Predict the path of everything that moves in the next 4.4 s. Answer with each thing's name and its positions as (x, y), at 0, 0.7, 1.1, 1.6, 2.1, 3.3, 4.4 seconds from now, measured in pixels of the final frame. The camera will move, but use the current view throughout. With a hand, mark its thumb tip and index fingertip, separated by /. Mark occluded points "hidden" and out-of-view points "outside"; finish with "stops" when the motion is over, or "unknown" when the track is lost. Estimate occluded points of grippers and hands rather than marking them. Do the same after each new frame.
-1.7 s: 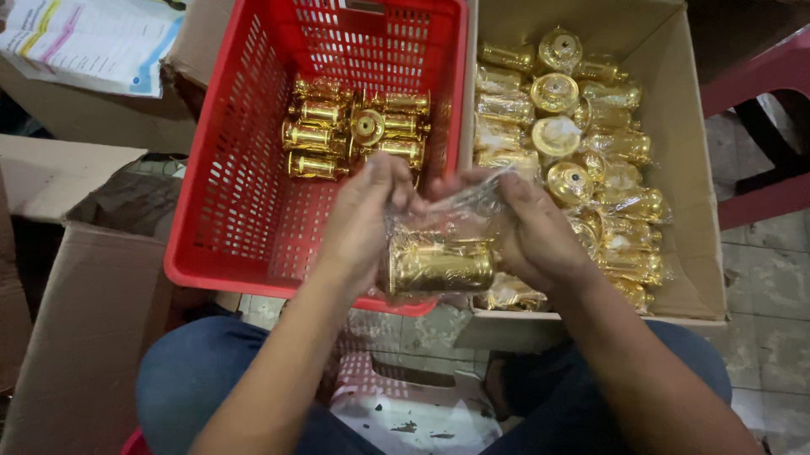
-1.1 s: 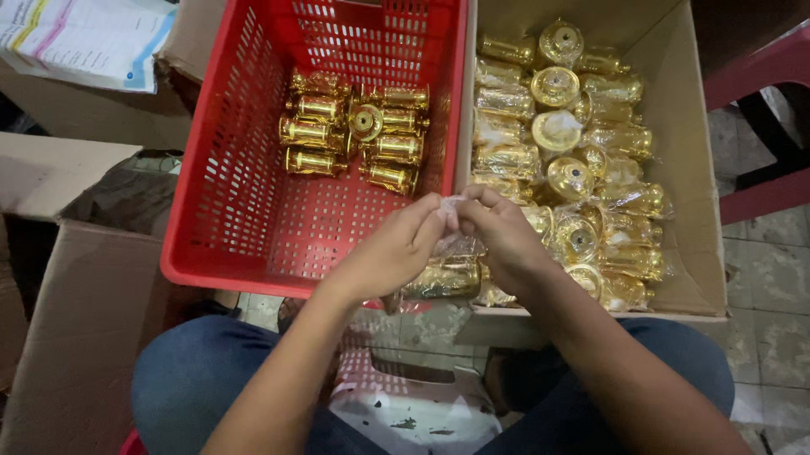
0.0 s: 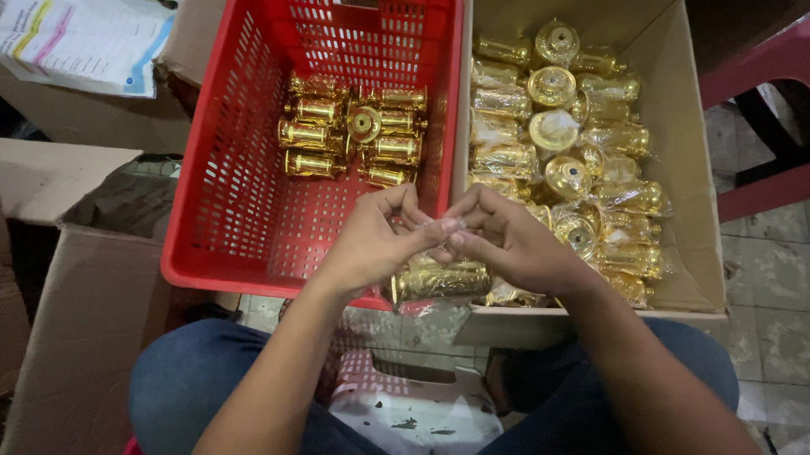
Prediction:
gold trophy cup in clear plastic bag: (439, 278) (436, 255) (435, 240) (436, 244) (432, 245) (430, 253) (446, 240)
left hand: (458, 226)/(433, 228) (440, 211)/(425, 216) (439, 210)/(427, 208) (442, 217)/(434, 220) (417, 203)/(407, 206) (424, 213)/(408, 205) (442, 234)/(442, 222)
right hand: (451, 238)/(446, 226) (447, 228)/(437, 194) (447, 216)/(435, 218) (446, 226)/(461, 198) (469, 230)/(474, 224) (443, 237)/(437, 233) (450, 231)/(445, 228)

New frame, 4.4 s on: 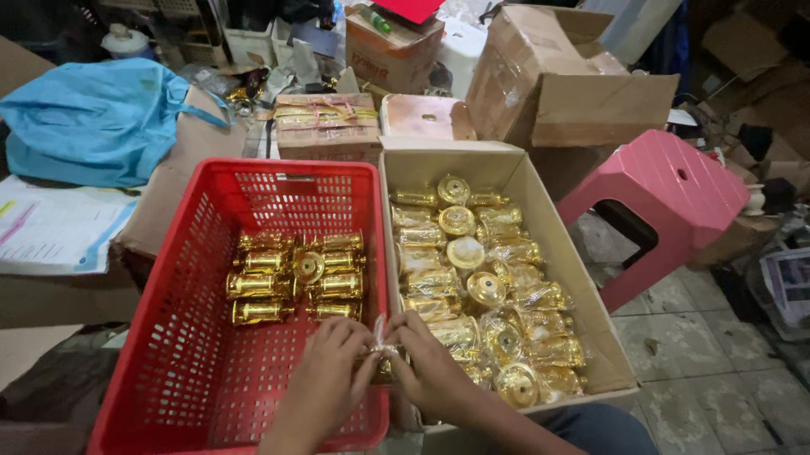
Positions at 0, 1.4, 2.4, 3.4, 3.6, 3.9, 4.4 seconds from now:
gold trophy cup in clear plastic bag: (383, 364) (379, 363) (389, 373) (374, 382) (379, 375) (384, 381) (389, 332)
left hand: (380, 359)/(379, 348) (380, 361)/(377, 351) (384, 375)/(381, 372) (374, 370)/(367, 362) (380, 360)/(376, 366) (382, 350)/(375, 377) (362, 334)/(358, 329)
right hand: (384, 355)/(379, 352) (381, 352)/(394, 345) (384, 360)/(397, 350) (381, 354)/(401, 355) (385, 346)/(396, 348) (388, 341)/(396, 342) (399, 325)/(399, 276)

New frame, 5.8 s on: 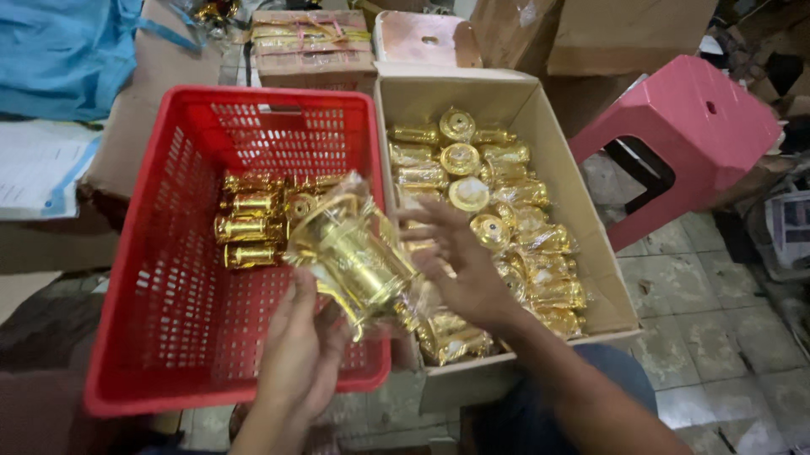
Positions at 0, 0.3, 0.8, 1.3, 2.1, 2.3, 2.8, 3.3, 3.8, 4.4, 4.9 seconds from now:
gold trophy cup in clear plastic bag: (357, 259) (332, 264) (427, 236) (386, 259) (419, 241) (423, 245) (421, 245) (418, 253) stops
left hand: (301, 273)/(326, 272) (281, 277)/(314, 259) (351, 302)/(372, 293) (397, 306)/(337, 238) (411, 344)/(393, 294) (396, 356)/(383, 307) (369, 378)/(354, 324) (386, 397)/(368, 343) (356, 402)/(362, 360) (368, 414)/(359, 384) (321, 396)/(324, 389)
right hand: (421, 251)/(418, 198) (421, 255)/(408, 193) (435, 265)/(439, 243) (424, 247)/(426, 230) (420, 270)/(419, 219) (422, 276)/(419, 227) (407, 270)/(414, 230) (405, 266)/(413, 233) (388, 225)/(394, 195) (320, 255)/(335, 218) (333, 249)/(328, 222)

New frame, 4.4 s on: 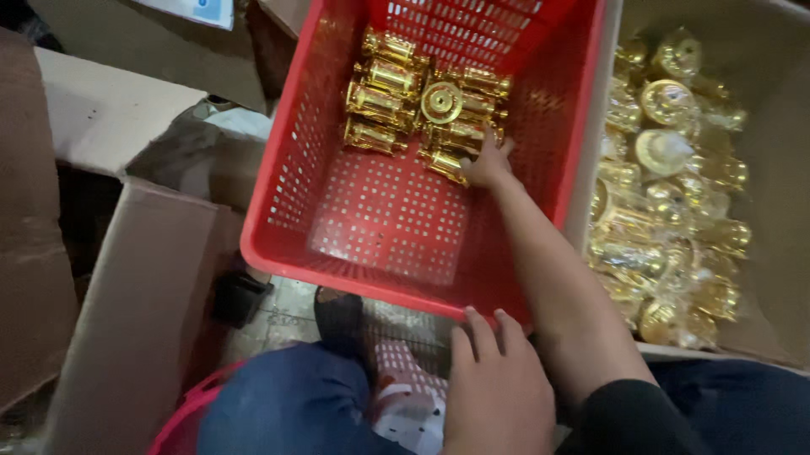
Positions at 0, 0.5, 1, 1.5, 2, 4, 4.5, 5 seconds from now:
clear plastic bag: hidden hidden hidden hidden hidden hidden (257, 437) (145, 444)
left hand: (532, 364)/(514, 326) (514, 338)/(506, 328) (521, 360)/(516, 352) (508, 339)/(497, 335) (517, 354)/(510, 313) (301, 434)/(256, 425) (293, 423)/(275, 432) outside
right hand: (461, 164)/(487, 126) (465, 160)/(469, 127) (461, 161)/(463, 134) (474, 141)/(473, 118) (495, 128)/(501, 154) unknown

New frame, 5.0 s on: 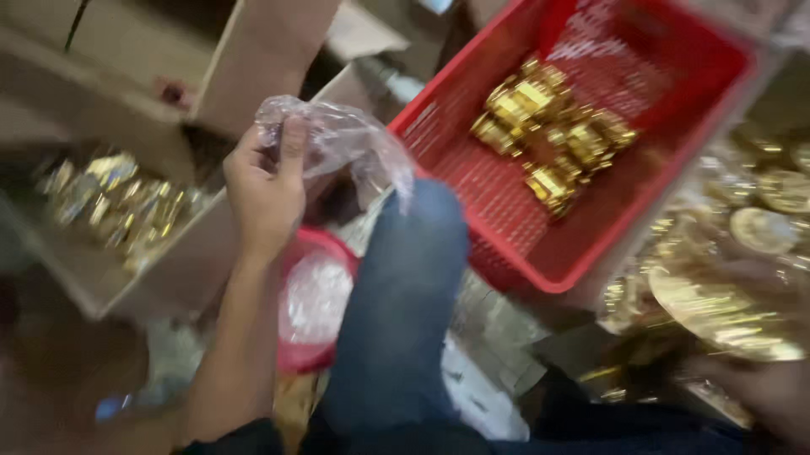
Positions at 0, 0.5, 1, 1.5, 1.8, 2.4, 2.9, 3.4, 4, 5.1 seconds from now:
gold trophy cup: hidden (711, 321) (769, 297) (624, 293) (613, 315) (637, 307) (617, 311) (643, 308) (767, 298) (666, 238)
clear plastic bag: (339, 142) (661, 201) (658, 187) (686, 189) (655, 161) (616, 220) (618, 234) (614, 212) (669, 237) (665, 239)
left hand: (298, 124)/(306, 133) (632, 150)/(622, 170) (627, 189)/(625, 136) (648, 232)/(631, 200) (613, 210)/(649, 195) (627, 237)/(629, 243) (624, 234)/(644, 236) (586, 177)/(607, 167) (620, 236)/(690, 207) (617, 239)/(691, 197)

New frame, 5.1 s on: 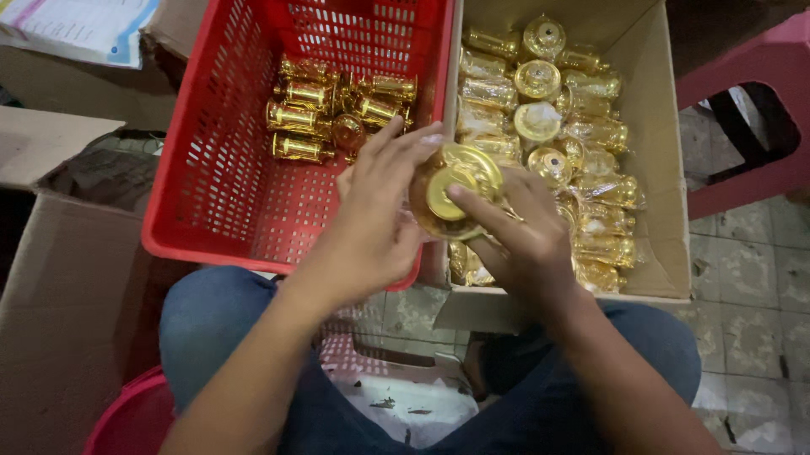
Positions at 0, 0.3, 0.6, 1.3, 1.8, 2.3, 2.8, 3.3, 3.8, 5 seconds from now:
gold trophy cup: (459, 192) (428, 180) (446, 178) (473, 188) (463, 186) (427, 188) (449, 168) (445, 201) (448, 203) (460, 238)
clear plastic bag: (456, 196) (441, 167) (484, 172) (531, 187) (507, 189) (446, 174) (461, 117) (456, 171) (463, 165) (468, 195)
left hand: (412, 222)/(449, 143) (433, 238)/(498, 173) (504, 284)/(555, 220) (486, 224)/(445, 210) (482, 228)/(447, 214) (457, 216)/(412, 133) (449, 196)/(440, 178) (446, 208)/(433, 150) (435, 194)/(423, 161) (446, 237)/(450, 191)
right hand: (460, 217)/(459, 192) (452, 201)/(469, 173) (462, 208)/(491, 163) (475, 187)/(522, 146) (480, 218)/(508, 168) (563, 186)/(502, 176) (543, 178)/(503, 158) (483, 195)/(475, 195) (502, 177)/(486, 181) (584, 140)/(559, 134)

